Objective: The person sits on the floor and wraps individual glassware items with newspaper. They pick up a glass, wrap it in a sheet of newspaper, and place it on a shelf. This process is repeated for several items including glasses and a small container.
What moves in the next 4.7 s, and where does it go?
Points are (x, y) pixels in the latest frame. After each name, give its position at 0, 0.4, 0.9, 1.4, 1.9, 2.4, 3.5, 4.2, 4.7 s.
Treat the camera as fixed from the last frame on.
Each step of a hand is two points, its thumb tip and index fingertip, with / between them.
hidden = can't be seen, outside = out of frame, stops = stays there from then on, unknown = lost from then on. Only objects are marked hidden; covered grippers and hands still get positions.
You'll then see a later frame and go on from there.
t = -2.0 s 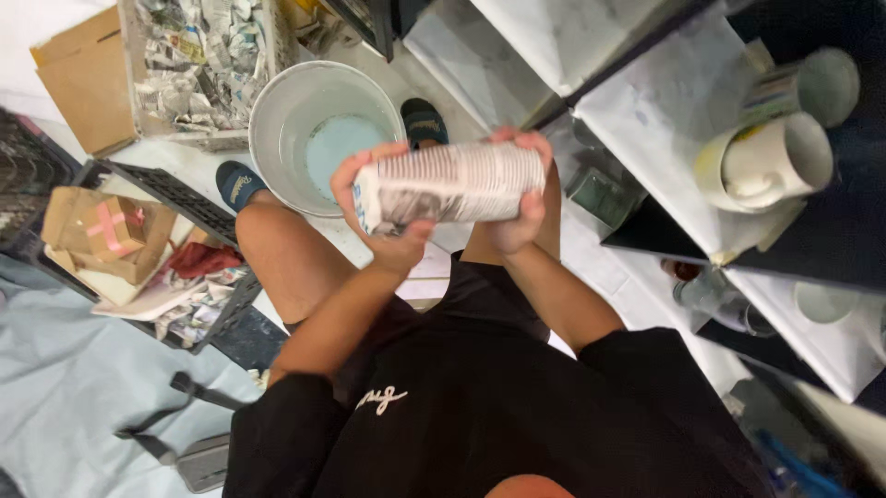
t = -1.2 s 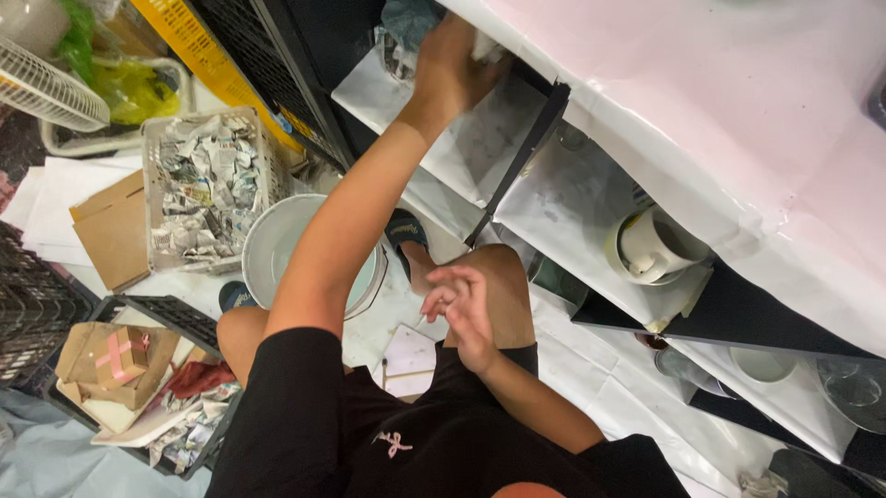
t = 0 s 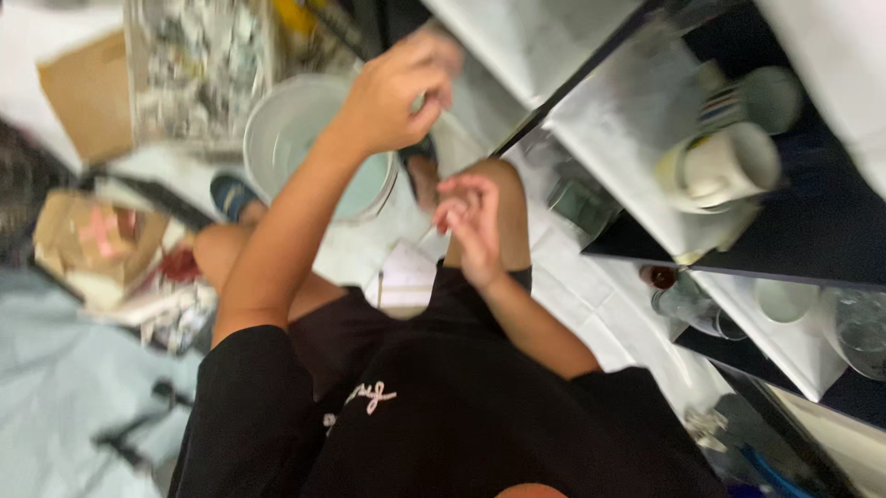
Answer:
newspaper sheet with dense text: hidden hidden hidden hidden (265, 131) (239, 166) (339, 271) (361, 255) (336, 227)
left hand: (434, 101)/(437, 99) (297, 224)/(307, 221) (237, 188)/(238, 188) (267, 149)/(250, 136) (269, 132)/(261, 137) (239, 162)/(226, 172) (300, 284)/(283, 271) (322, 238)/(333, 234) (335, 243)/(327, 233)
right hand: (452, 217)/(462, 181) (333, 217)/(331, 180) (259, 227)/(232, 207) (260, 177)/(238, 148) (249, 181)/(235, 157) (265, 186)/(262, 162) (354, 230)/(349, 228) (372, 244)/(360, 231) (346, 212)/(338, 208)

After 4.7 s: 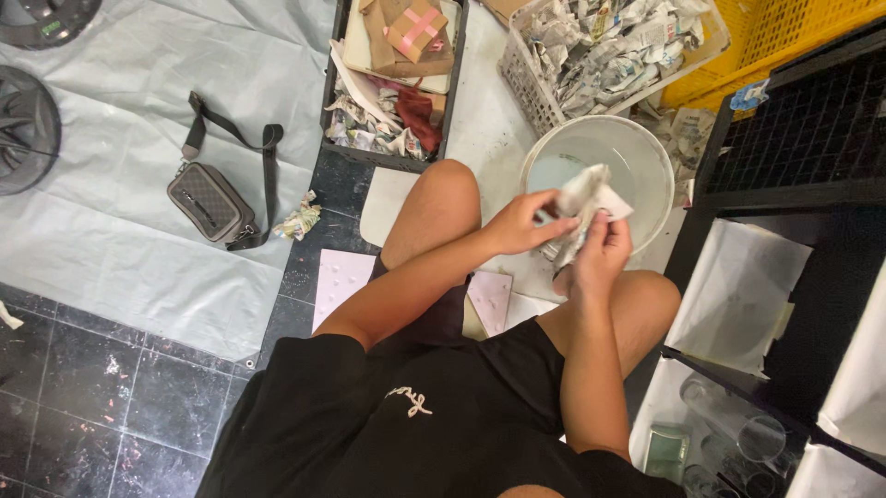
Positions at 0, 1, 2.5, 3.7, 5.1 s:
newspaper sheet with dense text: (581, 212) (601, 163) (632, 372) (617, 365) (581, 317)
small white mug: outside outside outside outside (677, 371)
left hand: (573, 225)/(572, 206) (552, 174)/(560, 168) (627, 369)/(652, 364) (587, 425)/(617, 427) (602, 266)/(598, 240)
right hand: (600, 213)/(596, 199) (639, 215)/(655, 208) (585, 423)/(592, 421) outside (624, 382)/(635, 376)

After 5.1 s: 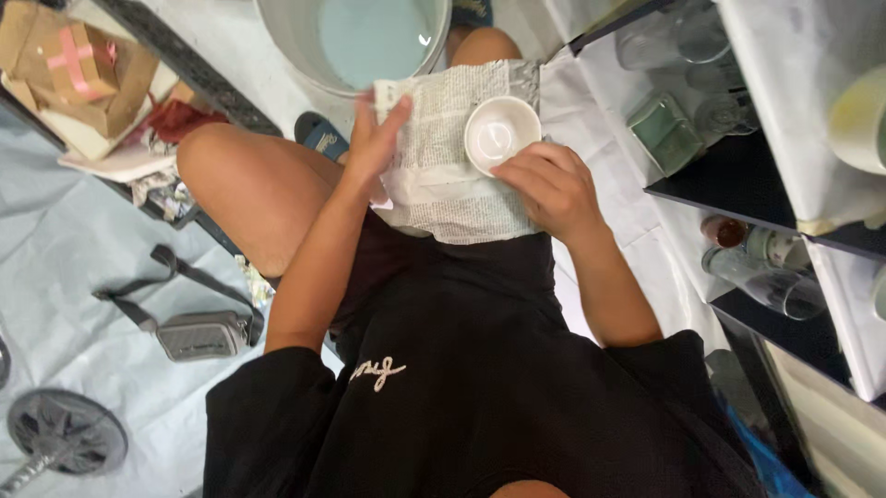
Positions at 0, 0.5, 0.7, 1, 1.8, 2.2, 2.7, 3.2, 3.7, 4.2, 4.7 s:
newspaper sheet with dense text: (454, 155) (456, 150) (485, 144) (495, 148) (511, 165) (478, 205) (472, 209) (496, 207) (485, 203) (480, 214) (497, 199)
small white mug: (501, 136) (482, 165) (489, 170) (487, 174) (475, 186) (475, 209) (472, 198) (483, 200) (483, 203) (485, 210) (501, 204)
left hand: (410, 100)/(389, 82) (415, 145)/(415, 127) (453, 197)/(472, 172) (466, 207)/(475, 177) (454, 156)/(452, 137) (459, 182)/(455, 169) (478, 181)/(504, 147) (469, 173)/(488, 151) (469, 176)/(478, 154) (461, 188)/(490, 151) (464, 175)/(475, 160)
right hand: (507, 179)/(499, 169) (492, 199)/(475, 191) (493, 204)/(481, 196) (497, 209)/(477, 198) (547, 140)/(545, 136) (495, 217)/(498, 204) (489, 226)/(494, 208) (555, 213)/(551, 197) (496, 253)/(491, 211) (488, 240)/(491, 214) (495, 260)/(488, 251)

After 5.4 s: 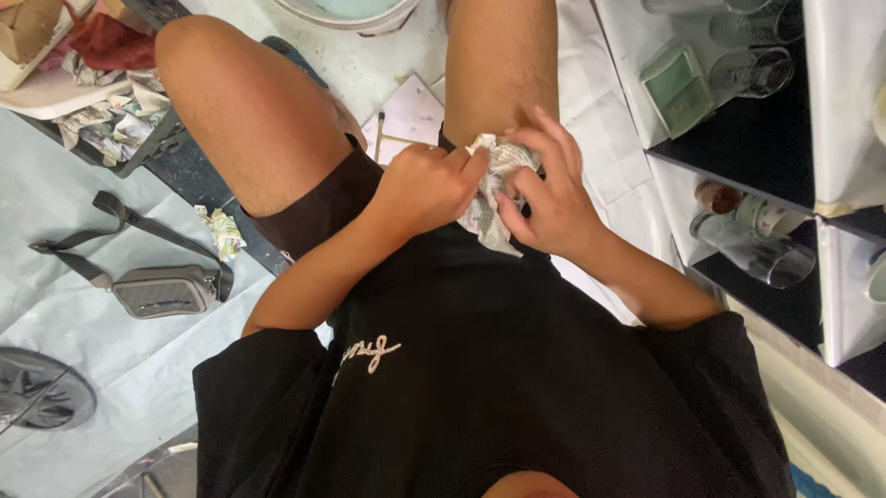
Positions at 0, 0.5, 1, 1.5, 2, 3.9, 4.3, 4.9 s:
newspaper sheet with dense text: (496, 187) (485, 185) (491, 174) (483, 168) (485, 152) hidden hidden hidden
small white mug: (496, 183) (485, 185) (491, 177) (486, 175) (487, 157) hidden hidden hidden
left hand: (471, 174)/(478, 149) (489, 234)/(491, 160) (489, 224)/(499, 207) (507, 236)/(521, 229) (477, 206)/(500, 191) outside outside (284, 46)/outside
right hand: (504, 193)/(516, 192) (509, 174)/(514, 171) (513, 168)/(519, 168) (519, 162)/(523, 161) (502, 172)/(509, 152) (603, 202)/(625, 144) (576, 184)/(611, 135) (321, 79)/outside

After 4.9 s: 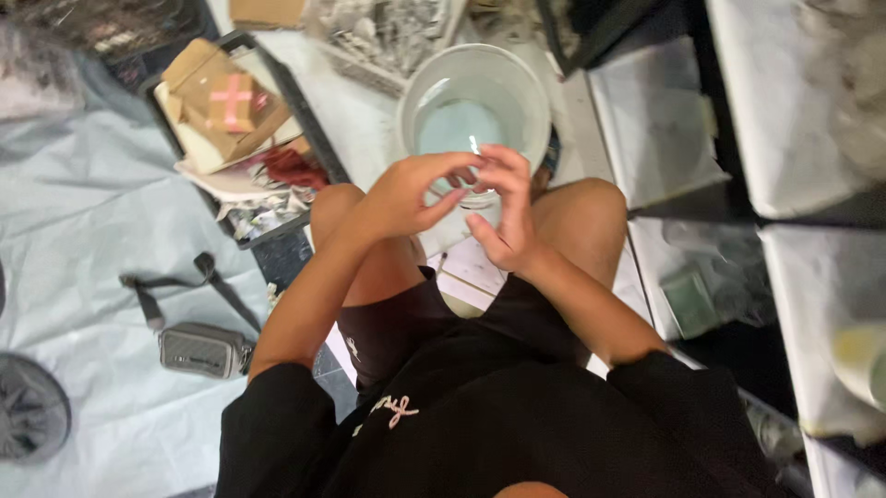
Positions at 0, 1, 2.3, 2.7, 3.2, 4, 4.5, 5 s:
newspaper sheet with blue headline and photo: hidden (340, 43) (490, 201) (505, 142) (470, 202) (471, 182) (523, 166) (504, 159)
left hand: (460, 194)/(474, 170) (355, 76)/(348, 65) (466, 188)/(456, 174) (448, 149)/(444, 152) (448, 191)/(449, 192) (432, 172)/(453, 156) (440, 176)/(437, 144) (463, 187)/(476, 172)
right hand: (470, 216)/(485, 176) (408, 128)/(410, 84) (527, 208)/(505, 178) (547, 179)/(536, 168) (472, 216)/(499, 174) (491, 184)/(509, 167) (561, 177)/(550, 171) (549, 220)/(555, 185)

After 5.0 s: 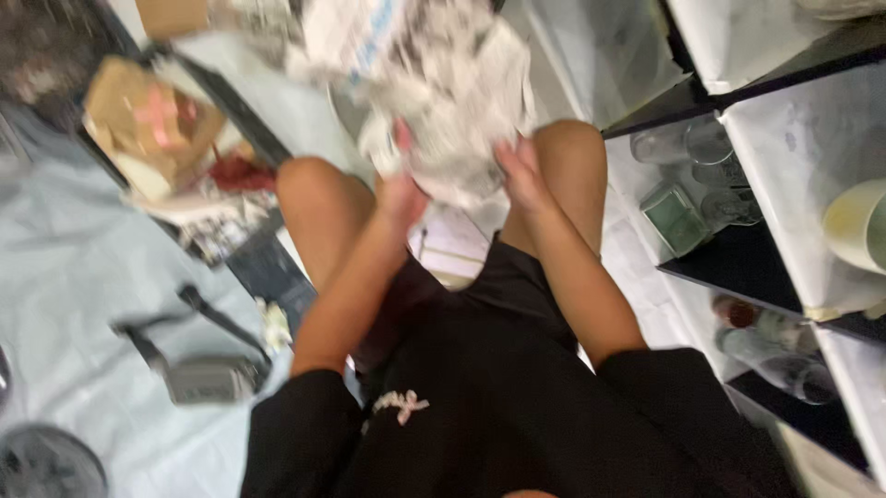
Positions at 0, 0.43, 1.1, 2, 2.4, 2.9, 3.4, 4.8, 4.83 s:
newspaper sheet with blue headline and photo: (436, 90) (565, 183) (552, 233) (545, 237) (551, 254) (566, 252) (543, 227) (539, 200) (539, 201)
small pale ceramic bowl: outside outside outside outside outside (871, 373) (788, 373) (534, 198) (536, 197)
left hand: (404, 134)/(414, 116) (476, 215)/(480, 172) (523, 231)/(525, 181) (569, 297)/(596, 261) (564, 310)/(595, 282) (557, 309)/(594, 294) (563, 304)/(595, 285) (514, 253)/(520, 213) (520, 257)/(524, 213)
right hand: (500, 140)/(498, 103) (613, 229)/(621, 211) (590, 250)/(592, 241) (626, 241)/(645, 230) (755, 346)/(774, 349) (806, 362)/(839, 361) (736, 362)/(747, 377) (539, 228)/(536, 228) (542, 225)/(537, 226)

